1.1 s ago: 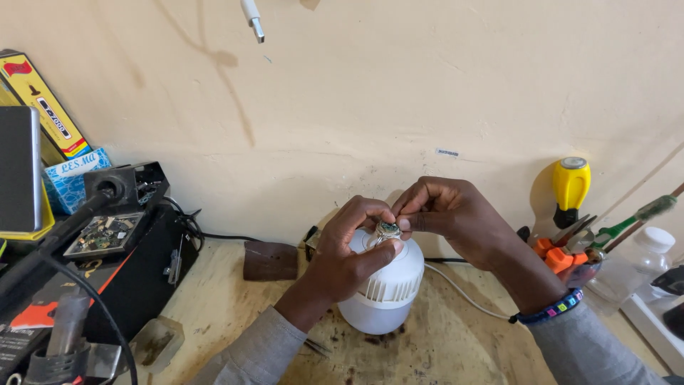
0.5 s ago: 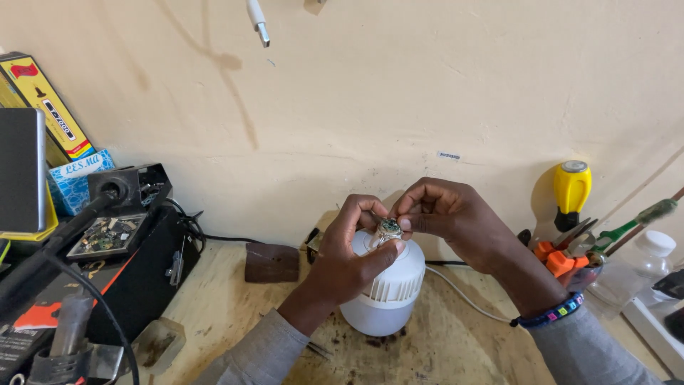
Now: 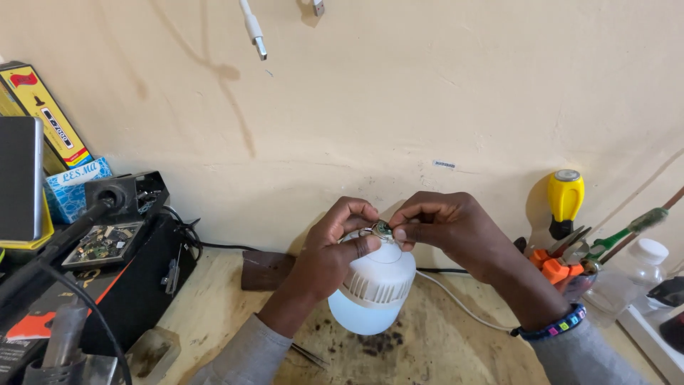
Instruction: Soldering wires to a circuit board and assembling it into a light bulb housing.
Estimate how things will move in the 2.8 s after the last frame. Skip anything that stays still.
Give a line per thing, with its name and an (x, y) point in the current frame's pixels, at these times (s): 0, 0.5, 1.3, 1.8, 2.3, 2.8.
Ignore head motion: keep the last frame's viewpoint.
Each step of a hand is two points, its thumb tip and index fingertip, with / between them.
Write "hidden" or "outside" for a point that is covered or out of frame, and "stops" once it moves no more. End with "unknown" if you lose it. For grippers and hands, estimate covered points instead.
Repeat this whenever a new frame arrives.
white LED light bulb housing: (372, 284) (368, 279) (361, 284) (355, 284) (354, 286) (355, 280)
small round green circuit board: (383, 229) (377, 222) (373, 232) (367, 235) (368, 234) (370, 226)
left hand: (375, 238)/(373, 215) (374, 230)/(374, 227) (365, 233)/(364, 233) (362, 232)/(362, 228) (371, 260)/(368, 237) (377, 242)/(368, 224)
right hand: (397, 235)/(391, 226) (383, 232)/(383, 228) (359, 258)/(368, 232) (338, 256)/(375, 241) (347, 260)/(380, 243) (343, 277)/(381, 239)

